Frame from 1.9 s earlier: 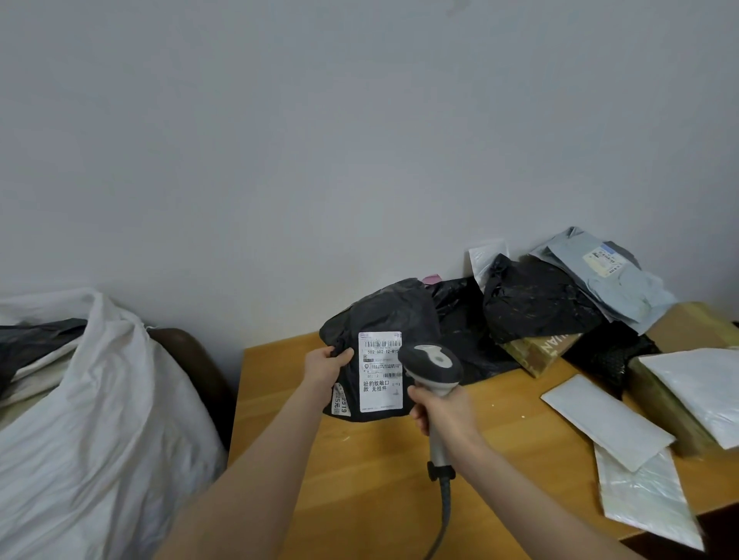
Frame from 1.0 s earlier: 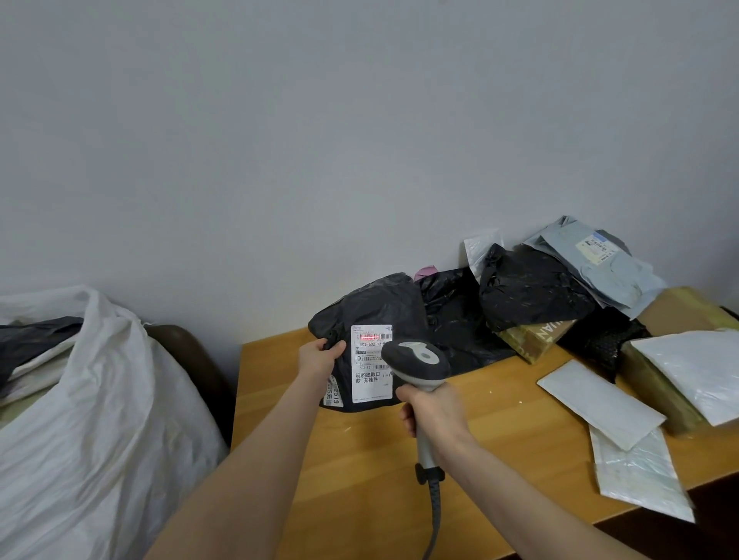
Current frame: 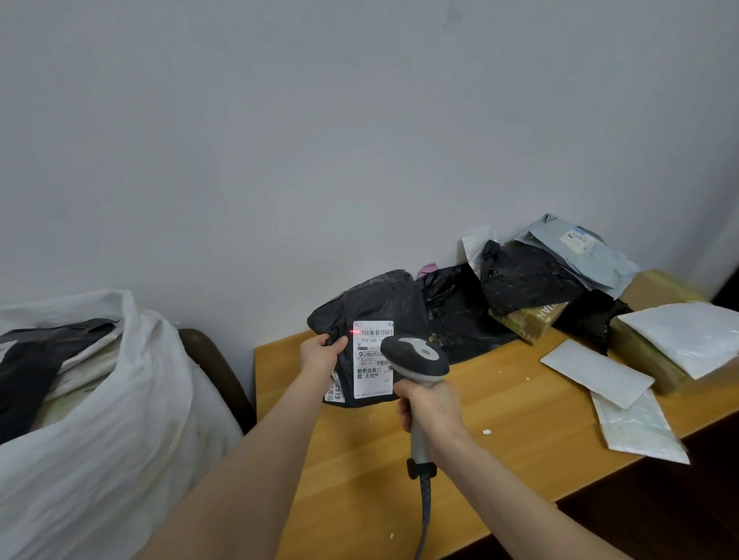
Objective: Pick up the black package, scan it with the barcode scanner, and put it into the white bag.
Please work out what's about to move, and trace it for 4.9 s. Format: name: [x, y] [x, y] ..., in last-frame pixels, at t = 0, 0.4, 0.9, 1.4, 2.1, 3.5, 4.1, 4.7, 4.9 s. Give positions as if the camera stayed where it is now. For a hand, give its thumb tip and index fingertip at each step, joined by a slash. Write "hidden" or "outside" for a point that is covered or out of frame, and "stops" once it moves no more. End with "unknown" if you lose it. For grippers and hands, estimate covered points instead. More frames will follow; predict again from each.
gray corded barcode scanner: [418, 379] [400, 398] [105, 348] outside [137, 408] [642, 321] [580, 277] [587, 236] [593, 247]
dark gray plastic mailer with label: [367, 336] [337, 340] [129, 290] [72, 372] [0, 362] stops
black package with 2023 sticker: [527, 277] [527, 277] [527, 277] [527, 277] [527, 277] [527, 277] [513, 285] [508, 213] [513, 278]
left hand: [347, 339]/[345, 341] [301, 359]/[300, 358] outside outside [76, 340]/[76, 309] [565, 320]/[556, 304] [504, 273]/[468, 280] [504, 200]/[510, 196] [511, 282]/[515, 282]
right hand: [396, 394]/[397, 400] [369, 406]/[371, 416] [80, 365]/[76, 374] outside [121, 398]/[111, 410] [616, 313]/[618, 320] [562, 279]/[568, 282] [568, 229]/[569, 240] [575, 240]/[577, 251]

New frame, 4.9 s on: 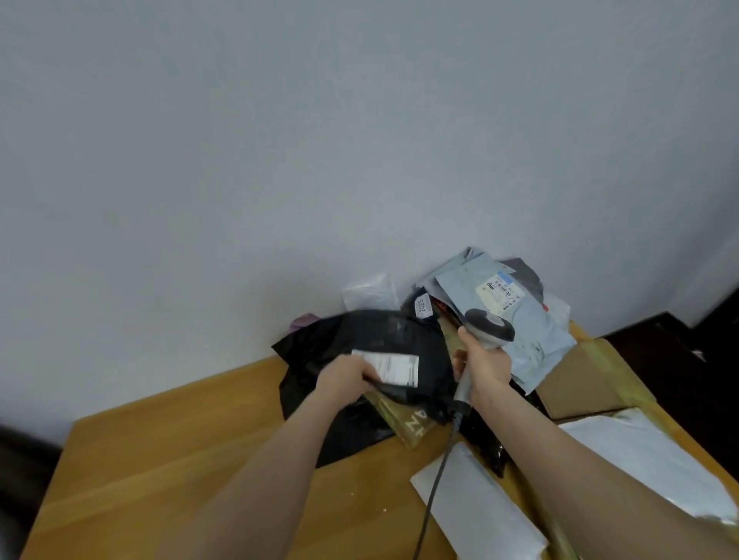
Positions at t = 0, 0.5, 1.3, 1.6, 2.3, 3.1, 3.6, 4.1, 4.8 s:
gray corded barcode scanner: [482, 344] [431, 365] [419, 380] [406, 338] [269, 365] [201, 479] [182, 532] [188, 533] [185, 558]
black package with 2023 sticker: [393, 357] [390, 373] [387, 364] [353, 364] [224, 441] [168, 473] [171, 492] [179, 495] [169, 512]
left hand: [368, 381]/[379, 378] [363, 377]/[332, 384] [350, 379]/[343, 382] [310, 351]/[308, 345] [188, 408]/[193, 371] [124, 420]/[133, 417] [133, 431]/[142, 436] [142, 434]/[152, 438] [128, 449]/[137, 452]
right hand: [458, 330]/[458, 346] [405, 368]/[418, 369] [396, 383]/[407, 377] [379, 345]/[392, 338] [259, 397]/[260, 393] [171, 490]/[172, 506] [152, 557]/outside [154, 556]/outside outside

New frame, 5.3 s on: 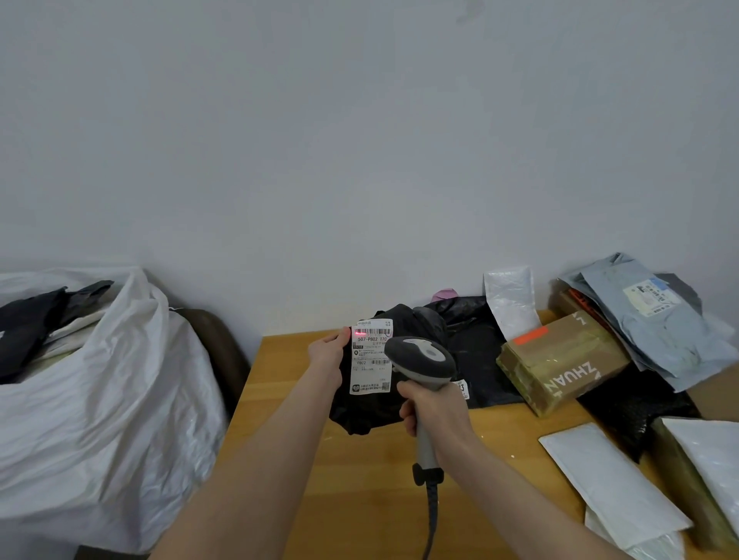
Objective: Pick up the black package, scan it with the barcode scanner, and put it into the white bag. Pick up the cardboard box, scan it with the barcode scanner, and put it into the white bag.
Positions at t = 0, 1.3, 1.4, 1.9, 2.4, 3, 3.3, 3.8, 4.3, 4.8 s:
gray corded barcode scanner: [423, 382] [90, 249] [88, 260] [114, 299] [254, 337] [567, 416] [613, 399] [599, 369] [590, 355] [583, 353]
black package with 2023 sticker: [386, 371] [104, 267] [102, 297] [107, 338] [86, 315] stops
ZHUAN cardboard box with yellow tape: [561, 361] [561, 361] [561, 361] [561, 361] [561, 361] [561, 361] [561, 361] [544, 371] [507, 355] [501, 345]
left hand: [352, 331]/[350, 339] outside outside [47, 339]/[44, 326] [212, 300]/[218, 283] [467, 372]/[465, 349] [520, 353]/[505, 329] [516, 351]/[515, 331] [474, 352]/[482, 321] [486, 289]/[492, 290]
right hand: [398, 393]/[401, 405] [62, 254]/[75, 258] [61, 264]/[76, 267] [92, 304]/[99, 310] [237, 331]/[240, 338] [539, 396]/[538, 407] [585, 381]/[584, 391] [581, 350]/[586, 367] [567, 333]/[566, 346] [563, 326]/[556, 347]

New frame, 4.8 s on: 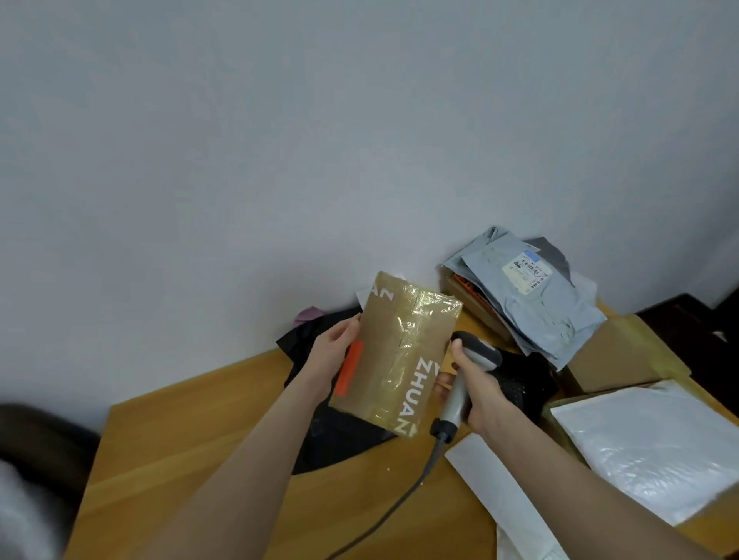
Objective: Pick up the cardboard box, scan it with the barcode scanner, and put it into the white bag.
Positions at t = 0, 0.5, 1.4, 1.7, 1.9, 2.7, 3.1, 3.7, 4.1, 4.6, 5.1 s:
gray corded barcode scanner: [469, 369] [465, 369] [444, 422] [430, 383] [401, 371] [420, 393] [387, 415] [208, 523] [151, 559] outside outside
ZHUAN cardboard box with yellow tape: [395, 354] [391, 355] [378, 429] [368, 429] [363, 424] [353, 396] [316, 409] [237, 428] [206, 436] outside outside
left hand: [355, 316]/[364, 313] [336, 324]/[354, 327] [351, 426]/[350, 415] [322, 434]/[306, 458] [314, 430]/[314, 460] [307, 402]/[300, 407] [268, 448]/[250, 431] [135, 501]/[144, 461] [87, 521]/[102, 479] outside outside
right hand: [445, 342]/[442, 365] [431, 359]/[436, 369] [417, 434]/[424, 433] [409, 401]/[415, 400] [387, 391]/[393, 380] [404, 412]/[409, 405] [365, 440]/[368, 431] [177, 534]/[173, 555] outside outside outside

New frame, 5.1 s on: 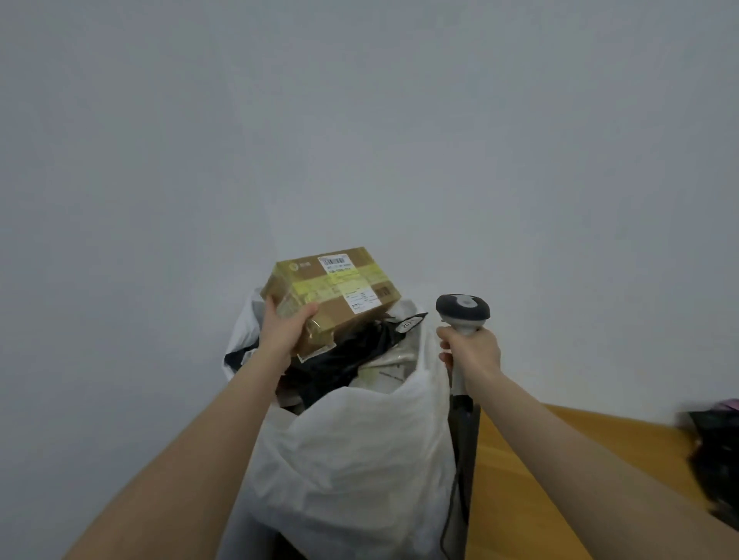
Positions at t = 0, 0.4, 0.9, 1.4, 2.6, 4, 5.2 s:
gray corded barcode scanner: [463, 327] [441, 351] [458, 346] [474, 314] [419, 288] [352, 263] [368, 311]
ZHUAN cardboard box with yellow tape: [331, 297] [354, 323] [380, 334] [379, 336] [374, 347] stops
large white woven bag: [346, 445] [346, 445] [353, 437] [363, 425] [360, 382] [346, 426] [338, 438]
left hand: [317, 302]/[275, 295] [334, 304]/[306, 264] [377, 360]/[378, 326] [375, 358]/[384, 349] [366, 299]/[366, 296] [264, 283]/[244, 285] [239, 369]/[229, 380]
right hand: [440, 332]/[444, 339] [413, 355]/[432, 359] [435, 356]/[445, 356] [453, 329]/[460, 323] [410, 300]/[416, 296] [348, 276]/[356, 272] [345, 321]/[357, 317]

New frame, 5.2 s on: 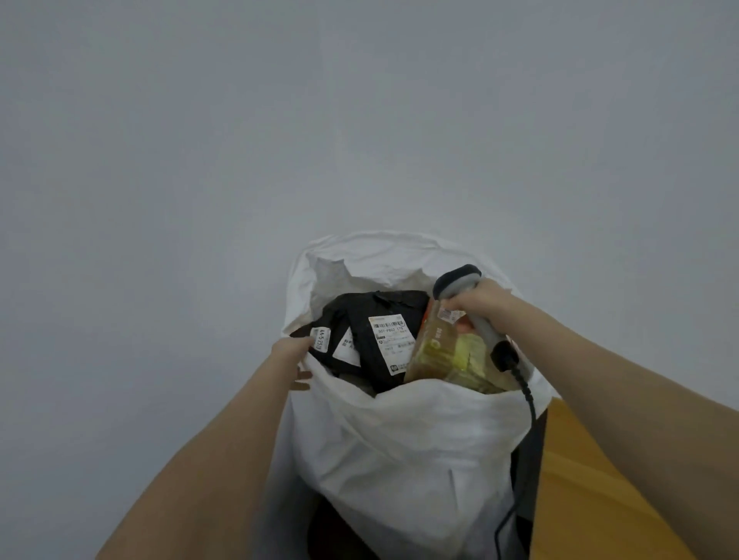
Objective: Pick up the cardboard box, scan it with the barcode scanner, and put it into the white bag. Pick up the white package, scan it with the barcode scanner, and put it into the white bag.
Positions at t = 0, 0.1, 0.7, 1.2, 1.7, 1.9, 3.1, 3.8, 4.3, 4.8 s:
gray corded barcode scanner: [468, 299] [467, 310] [522, 334] [584, 343] [561, 288] [568, 296] outside outside outside outside
ZHUAN cardboard box with yellow tape: [455, 350] [455, 350] [455, 350] [477, 311] [466, 316] [460, 321] [482, 335] hidden hidden hidden
large white woven bag: [410, 427] [411, 421] [428, 455] [434, 416] [426, 405] [424, 404] [512, 416] [512, 416] [512, 416] hidden
left hand: [318, 343]/[305, 352] [306, 342]/[303, 342] [472, 436]/[483, 384] [466, 327]/[444, 341] [477, 314]/[478, 327] [451, 315]/[463, 299] [653, 357]/[652, 326] outside outside outside
right hand: [443, 307]/[452, 305] [442, 317]/[444, 312] [489, 335]/[503, 342] [549, 325]/[569, 348] [536, 310]/[545, 301] [542, 318]/[551, 308] [726, 418]/[720, 432] outside outside outside

